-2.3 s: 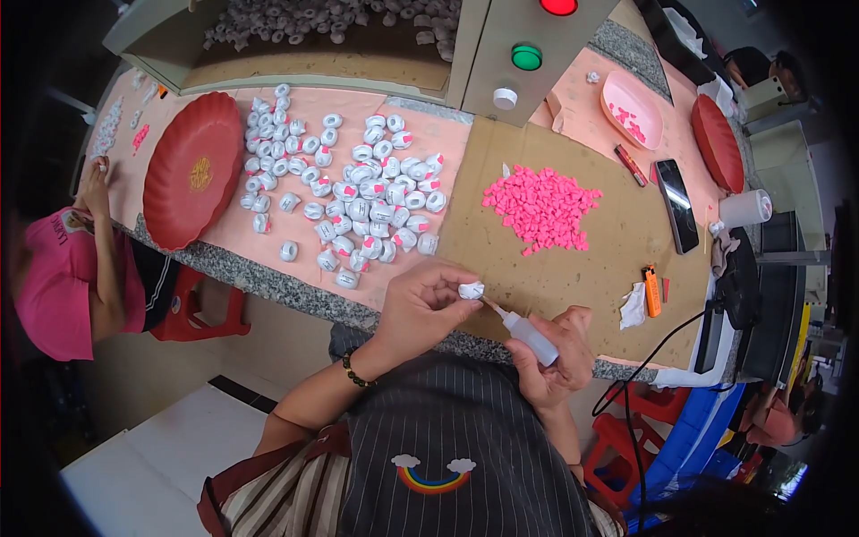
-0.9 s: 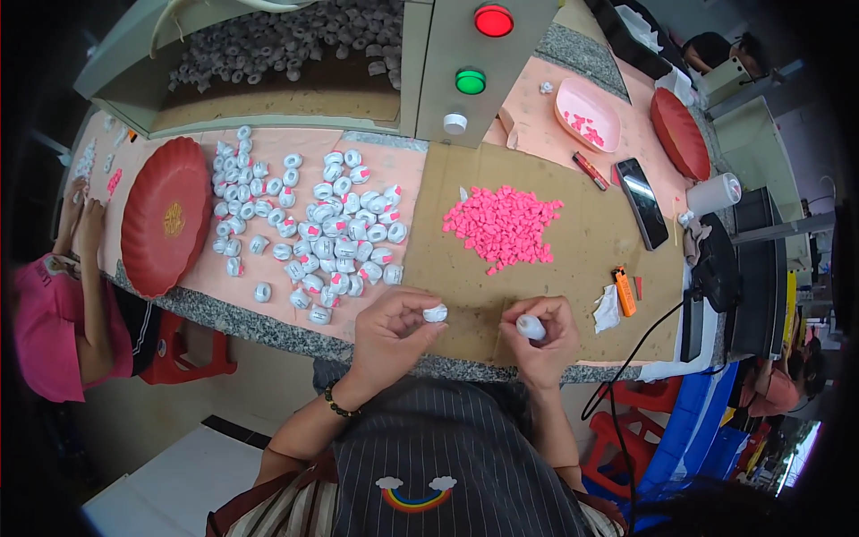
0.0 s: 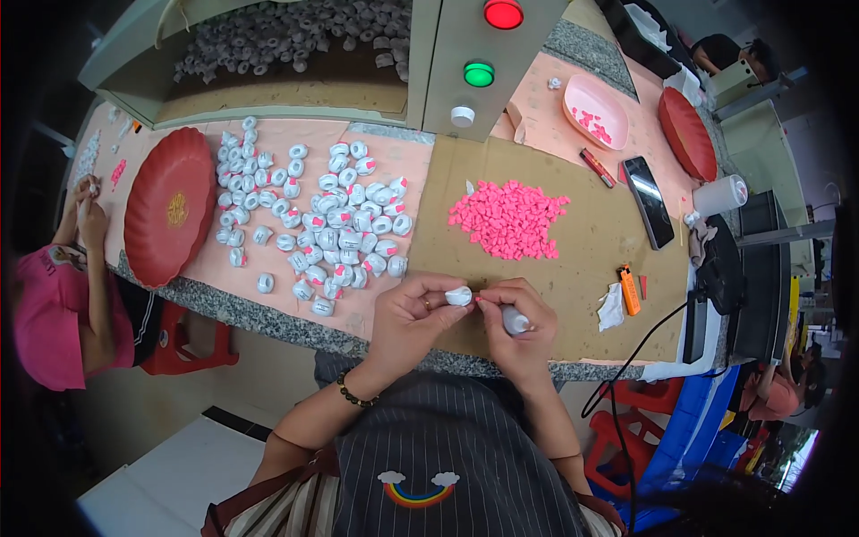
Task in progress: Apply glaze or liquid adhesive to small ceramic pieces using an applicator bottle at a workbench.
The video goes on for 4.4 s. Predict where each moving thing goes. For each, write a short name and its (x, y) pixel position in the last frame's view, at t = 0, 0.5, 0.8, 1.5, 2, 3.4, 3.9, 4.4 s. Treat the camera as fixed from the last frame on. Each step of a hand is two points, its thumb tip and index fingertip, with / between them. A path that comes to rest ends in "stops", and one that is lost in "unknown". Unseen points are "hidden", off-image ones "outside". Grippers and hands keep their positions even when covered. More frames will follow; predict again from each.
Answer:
translucent glue applicator bottle: (514, 320) (528, 327) (514, 325) (506, 341) (494, 311) (522, 356) stops
small white ceramic piece: (459, 295) (464, 299) (465, 308) (455, 321) hidden hidden hidden hidden
tiny pink bow piece: (476, 298) (484, 310) (471, 315) (466, 324) hidden hidden hidden hidden
left hand: (456, 309)/(458, 282) (465, 316)/(469, 291) (463, 317)/(470, 297) (454, 325)/(460, 310) (364, 122)/(362, 102) (464, 318)/(463, 296) stops
right hand: (489, 301)/(488, 295) (490, 313)/(495, 309) (478, 316)/(483, 312) (475, 322)/(478, 320) (474, 317)/(486, 295) (500, 357)/(524, 339) (498, 357)/(521, 339) (505, 354)/(527, 337)

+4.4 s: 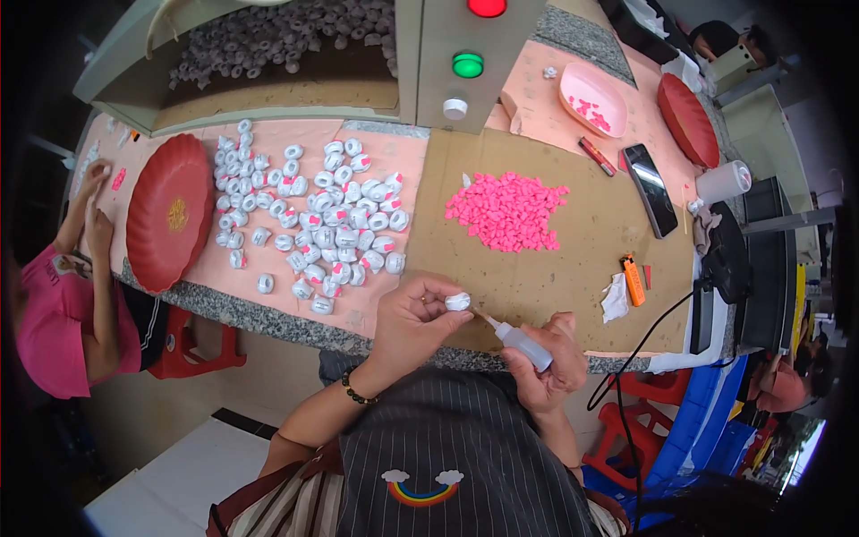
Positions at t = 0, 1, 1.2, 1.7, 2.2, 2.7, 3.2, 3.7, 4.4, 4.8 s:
translucent glue applicator bottle: (525, 346) (545, 322) (529, 330) (543, 327) (544, 333) (535, 334) (533, 338) (533, 334) (654, 153) (586, 199)
small white ceramic piece: (458, 302) (480, 306) (480, 307) (479, 308) (485, 321) (482, 315) (481, 319) (483, 318) (475, 304) (474, 307)
tiny pink bow piece: hidden hidden hidden (502, 309) (503, 314) (491, 323) (488, 326) (491, 323) hidden hidden
left hand: (464, 314)/(459, 293) (476, 318)/(482, 294) (475, 317)/(484, 295) (477, 321)/(484, 299) (486, 332)/(490, 308) (481, 329)/(487, 306) (479, 333)/(487, 311) (478, 325)/(490, 309) (472, 315)/(478, 295) (470, 322)/(477, 299)
right hand: (505, 349)/(527, 332) (518, 302)/(519, 299) (502, 307)/(508, 305) (508, 313)/(508, 306) (507, 318)/(510, 317) (494, 327)/(506, 324) (494, 329)/(504, 326) (494, 325)/(498, 319) (624, 134)/(627, 132) (571, 193)/(569, 184)

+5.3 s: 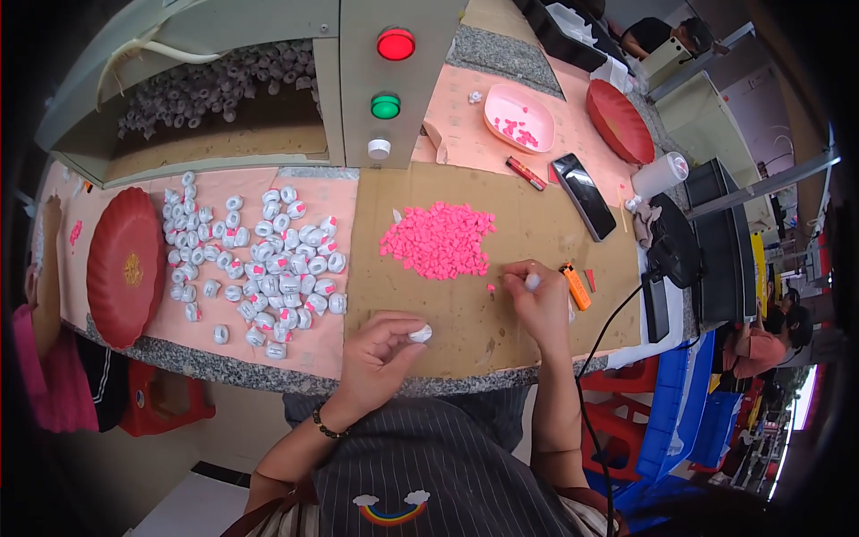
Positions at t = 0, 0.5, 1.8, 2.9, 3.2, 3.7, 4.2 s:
translucent glue applicator bottle: (533, 281) (509, 308) (487, 338) (473, 365) (471, 368) (470, 358) (448, 342)
tiny pink bow piece: (490, 287) hidden hidden (435, 353) (434, 352) hidden hidden
left hand: (418, 348)/(421, 324) (416, 346)/(419, 322) (419, 343)/(422, 321) (423, 355)/(435, 338) (421, 357)/(435, 338) (370, 318)/(370, 304) (316, 129)/(317, 119)
right hand: (513, 278)/(513, 271) (499, 296)/(493, 287) (470, 323)/(476, 321) (433, 353)/(438, 347) (436, 352)/(440, 346) (438, 347)/(441, 343) (426, 353)/(436, 327)

